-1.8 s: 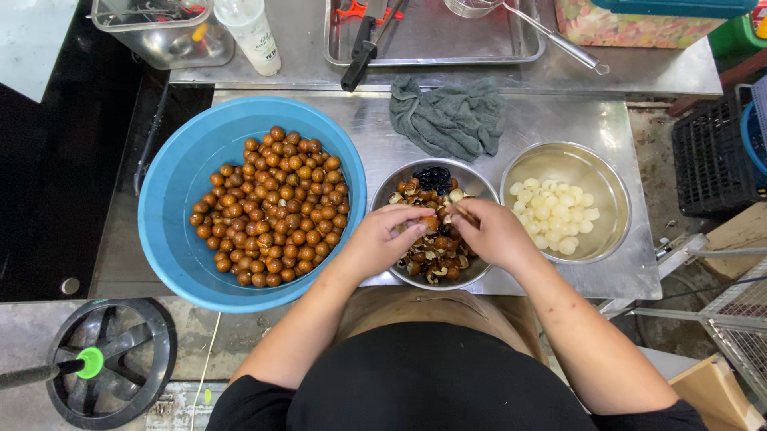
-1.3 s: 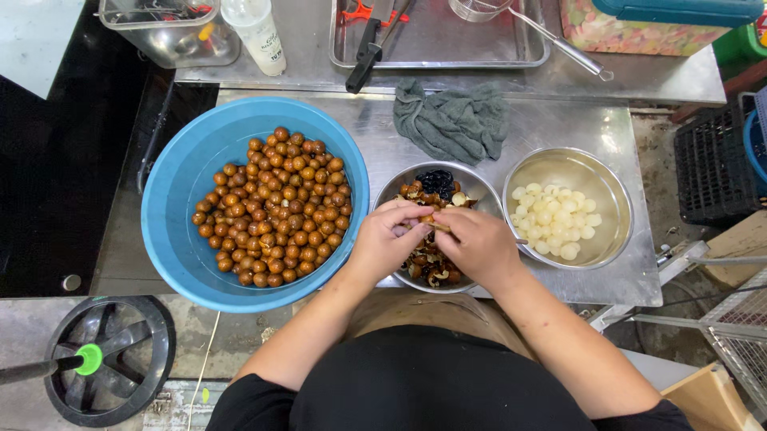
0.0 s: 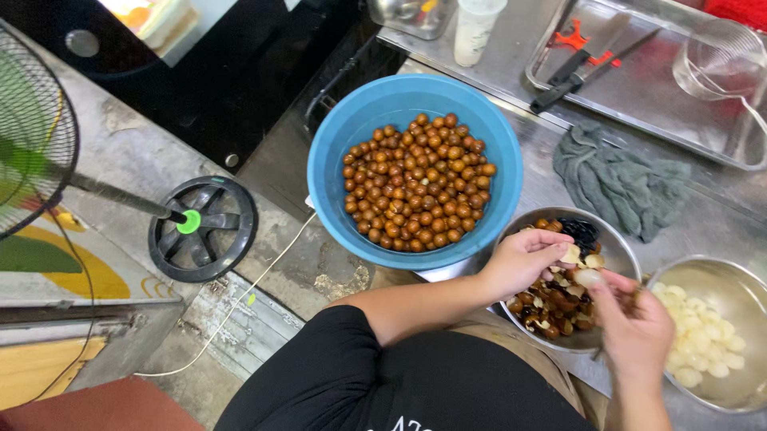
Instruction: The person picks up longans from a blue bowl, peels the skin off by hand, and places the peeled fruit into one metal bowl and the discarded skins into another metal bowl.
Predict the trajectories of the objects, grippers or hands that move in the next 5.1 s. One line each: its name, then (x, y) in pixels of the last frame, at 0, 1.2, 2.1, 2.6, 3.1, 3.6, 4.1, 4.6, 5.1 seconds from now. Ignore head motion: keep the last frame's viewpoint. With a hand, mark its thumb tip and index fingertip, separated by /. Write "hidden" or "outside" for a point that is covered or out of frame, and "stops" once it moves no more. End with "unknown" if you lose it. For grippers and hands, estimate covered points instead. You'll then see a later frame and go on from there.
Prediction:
thin metal pitting tool: (633, 299) (570, 289) (722, 368) (591, 273) (582, 263) (584, 269) (583, 268) (575, 275) (564, 281)
longan: hidden (493, 180) (572, 250) (569, 257) (570, 248) (572, 257) (569, 256) (563, 263) (544, 270)
left hand: (564, 246)/(573, 243) (477, 185)/(499, 167) (560, 248)/(575, 245) (555, 257)/(577, 248) (560, 250)/(579, 233) (568, 258)/(583, 250) (567, 241)/(584, 250) (565, 245)/(573, 261) (561, 241)/(555, 265)
right hand: (599, 289)/(606, 279) (575, 305)/(567, 280) (598, 287)/(591, 244) (600, 280)/(597, 256) (585, 282)/(579, 270) (586, 283)/(590, 276) (590, 288)/(596, 277) (577, 285)/(578, 276) (565, 292)/(575, 293)

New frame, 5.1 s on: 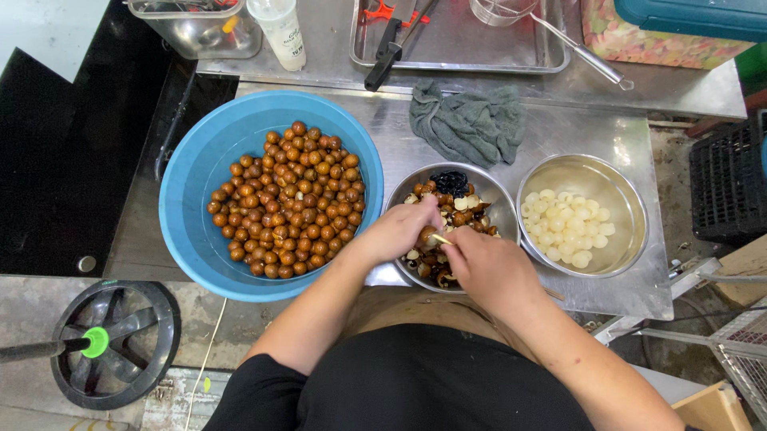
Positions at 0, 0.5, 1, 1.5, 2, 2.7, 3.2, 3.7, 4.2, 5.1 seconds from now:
thin metal pitting tool: (443, 239) (446, 236) (453, 234) (455, 237) (457, 243) (475, 220) (469, 214) (498, 221) (526, 225) (568, 230)
longan: (429, 235) (436, 236) (439, 230) (445, 236) (440, 236) (455, 217) (443, 205) (466, 217) hidden hidden
left hand: (430, 204)/(438, 225) (430, 215)/(439, 232) (442, 233)/(444, 219) (440, 218)/(446, 230) (435, 211)/(446, 236) (447, 225)/(453, 207) (434, 217)/(439, 195) (451, 218)/(458, 205) (357, 260)/(365, 233) (265, 192)/(270, 188)
right hand: (448, 249)/(457, 246) (453, 246)/(462, 246) (459, 243)/(469, 243) (461, 247)/(469, 247) (457, 240)/(452, 258) (461, 221)/(462, 212) (463, 222)/(462, 209) (471, 226)/(476, 217) (613, 220)/(628, 211) (550, 239)/(557, 218)

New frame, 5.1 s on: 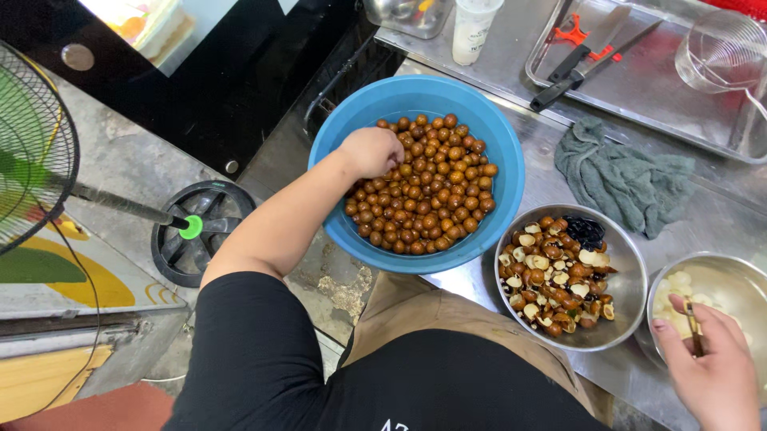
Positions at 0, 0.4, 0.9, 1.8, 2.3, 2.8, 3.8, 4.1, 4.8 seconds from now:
thin metal pitting tool: (694, 328) (667, 323) (575, 289) (583, 267) (584, 263) (585, 260) (575, 263) stops
longan: hidden hidden (470, 180) (557, 246) (558, 243) (556, 247) (564, 255) (551, 263) (557, 261)
left hand: (391, 165)/(397, 163) (382, 160)/(385, 153) (459, 178)/(479, 170) (543, 242)/(563, 239) (547, 237)/(564, 239) (543, 245)/(562, 238) (559, 248)/(575, 249) (555, 241)/(558, 262) (553, 250)/(560, 252)
right hand: (666, 328)/(684, 309) (637, 324)/(668, 290) (584, 309)/(577, 288) (585, 284)/(574, 241) (587, 267)/(577, 231) (589, 273)/(589, 253) (580, 278)/(581, 268) (571, 281)/(582, 288) (577, 278)/(586, 284)

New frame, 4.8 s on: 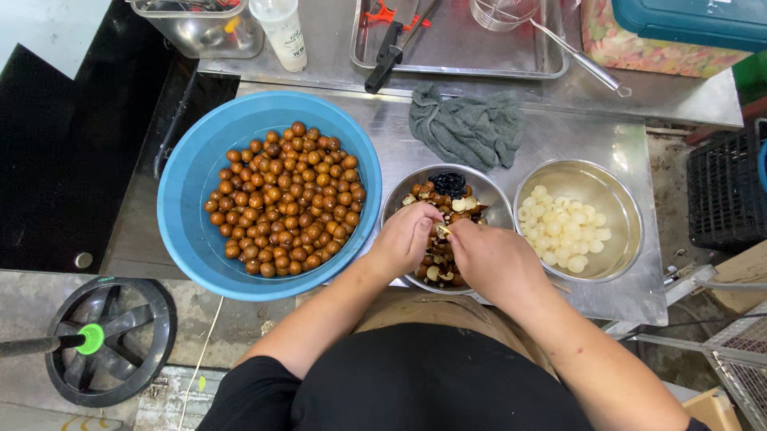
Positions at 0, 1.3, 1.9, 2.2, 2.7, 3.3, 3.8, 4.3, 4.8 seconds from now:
thin metal pitting tool: (446, 230) (472, 223) (463, 220) (472, 219) (479, 222) (513, 221) (540, 220) (590, 220) (509, 228)
longan: (436, 227) (435, 221) (446, 220) (446, 222) (438, 208) (474, 214) (499, 218) hidden hidden
left hand: (429, 219)/(437, 218) (431, 227)/(433, 213) (436, 230)/(446, 212) (435, 225)/(443, 212) (429, 217)/(435, 197) (446, 232)/(445, 213) (458, 251)/(453, 223) (295, 211)/(308, 204) (308, 206)/(308, 191)
right hand: (453, 238)/(463, 240) (460, 231)/(458, 230) (452, 227)/(455, 222) (459, 219)/(461, 217) (461, 224)/(455, 207) (457, 231)/(460, 220) (514, 224)/(511, 220) (563, 227)/(576, 215) (518, 243)/(502, 226)

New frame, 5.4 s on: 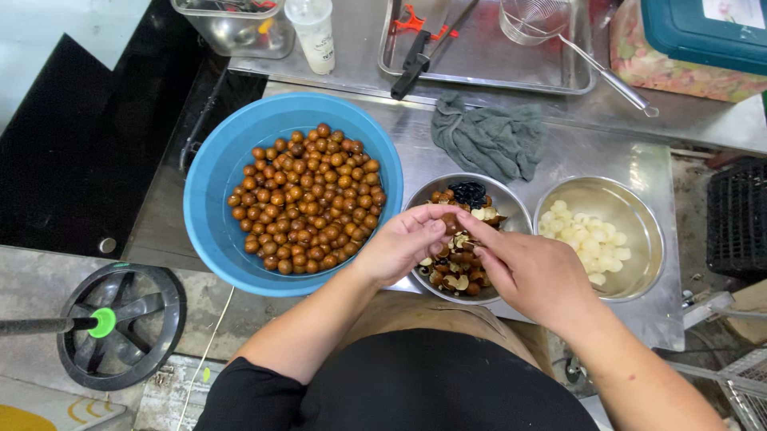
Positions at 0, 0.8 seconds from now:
longan: (449, 223) (456, 237)
left hand: (441, 226)/(459, 210) (449, 233)/(463, 239)
right hand: (483, 253)/(464, 214) (479, 237)/(466, 214)

